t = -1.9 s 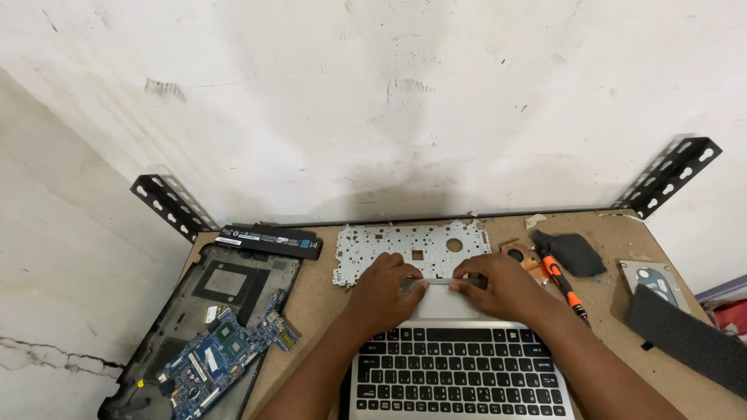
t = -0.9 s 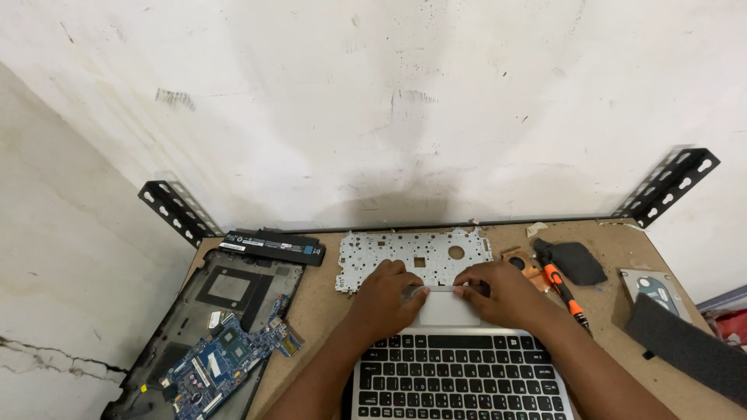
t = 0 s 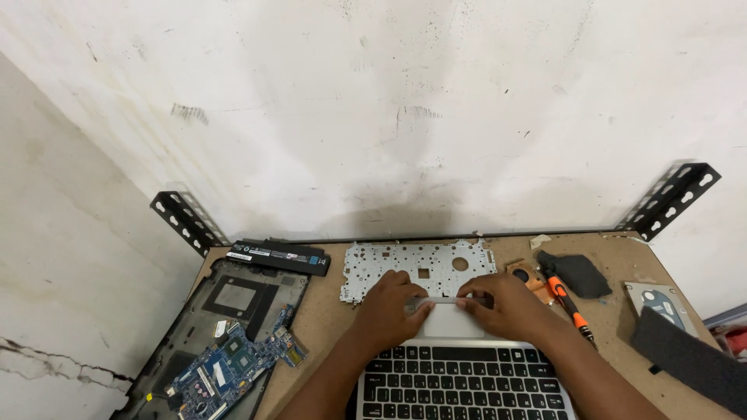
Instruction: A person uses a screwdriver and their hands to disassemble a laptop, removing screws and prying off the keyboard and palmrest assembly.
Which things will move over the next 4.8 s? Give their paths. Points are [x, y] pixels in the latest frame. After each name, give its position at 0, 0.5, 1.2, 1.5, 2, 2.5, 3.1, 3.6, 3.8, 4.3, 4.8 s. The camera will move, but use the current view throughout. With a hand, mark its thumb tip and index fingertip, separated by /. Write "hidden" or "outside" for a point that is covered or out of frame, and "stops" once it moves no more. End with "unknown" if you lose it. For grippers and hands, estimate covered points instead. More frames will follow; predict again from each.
silver laptop keyboard and palmrest assembly: [460, 373] [460, 373] [459, 372] [459, 373] [460, 368] [458, 371] [457, 369] [454, 343] [455, 334] [460, 361] outside
left hand: [432, 305]/[427, 298] [430, 305]/[425, 298] [431, 305]/[426, 298] [430, 303]/[426, 298] [429, 299]/[425, 297] [430, 301]/[426, 298] [427, 298]/[424, 296] [412, 282]/[414, 285] [407, 283]/[409, 284] [420, 330]/[416, 327] outside
right hand: [457, 301]/[456, 303] [458, 301]/[456, 303] [456, 302]/[457, 301] [456, 302]/[458, 300] [461, 303]/[456, 299] [461, 301]/[455, 296] [478, 290]/[471, 279] [549, 231]/[501, 248] [536, 232]/[493, 249] [520, 245]/[487, 253] [490, 274]/[472, 276]

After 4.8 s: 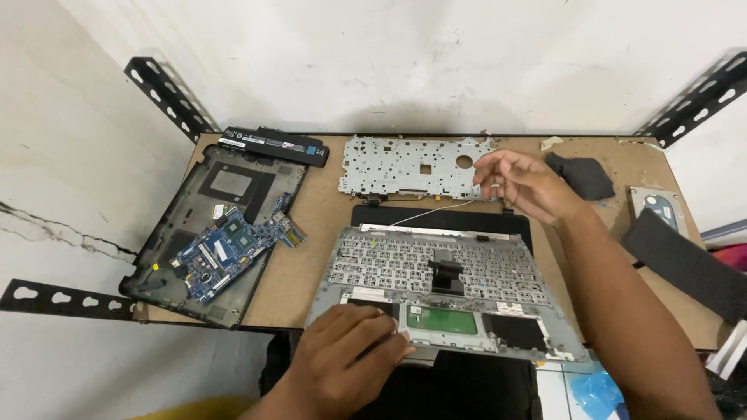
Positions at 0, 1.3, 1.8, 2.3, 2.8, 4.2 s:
thin white antenna wire: [438, 210] [447, 237] [443, 255] stops
left hand: [414, 343]/[404, 341] [412, 355]/[401, 362] [419, 338]/[405, 346] [416, 337]/[396, 329] [414, 337]/[389, 283] [418, 337]/[389, 289]
right hand: [498, 167]/[478, 169] [450, 211]/[448, 204] [445, 220]/[446, 211] [444, 217]/[440, 210] [443, 212]/[439, 210] [394, 204]/[392, 190]

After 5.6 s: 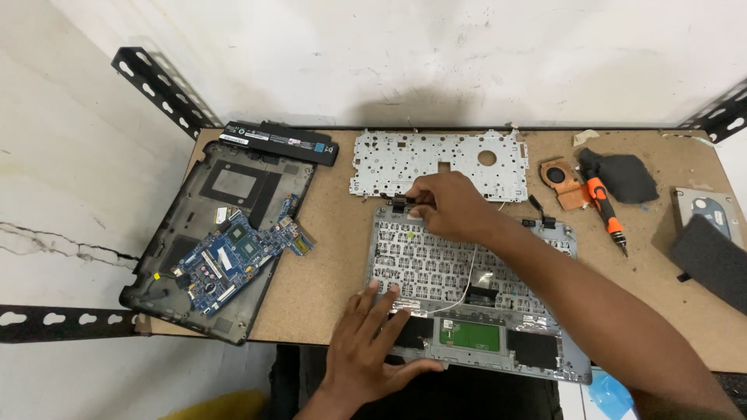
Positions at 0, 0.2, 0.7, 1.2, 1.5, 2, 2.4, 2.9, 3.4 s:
left hand: [440, 366]/[410, 308] [440, 365]/[409, 305] [440, 368]/[413, 307] [432, 362]/[408, 310] [430, 362]/[411, 310] [432, 364]/[409, 312] [431, 366]/[407, 315] [433, 368]/[411, 321] [434, 342]/[417, 298]

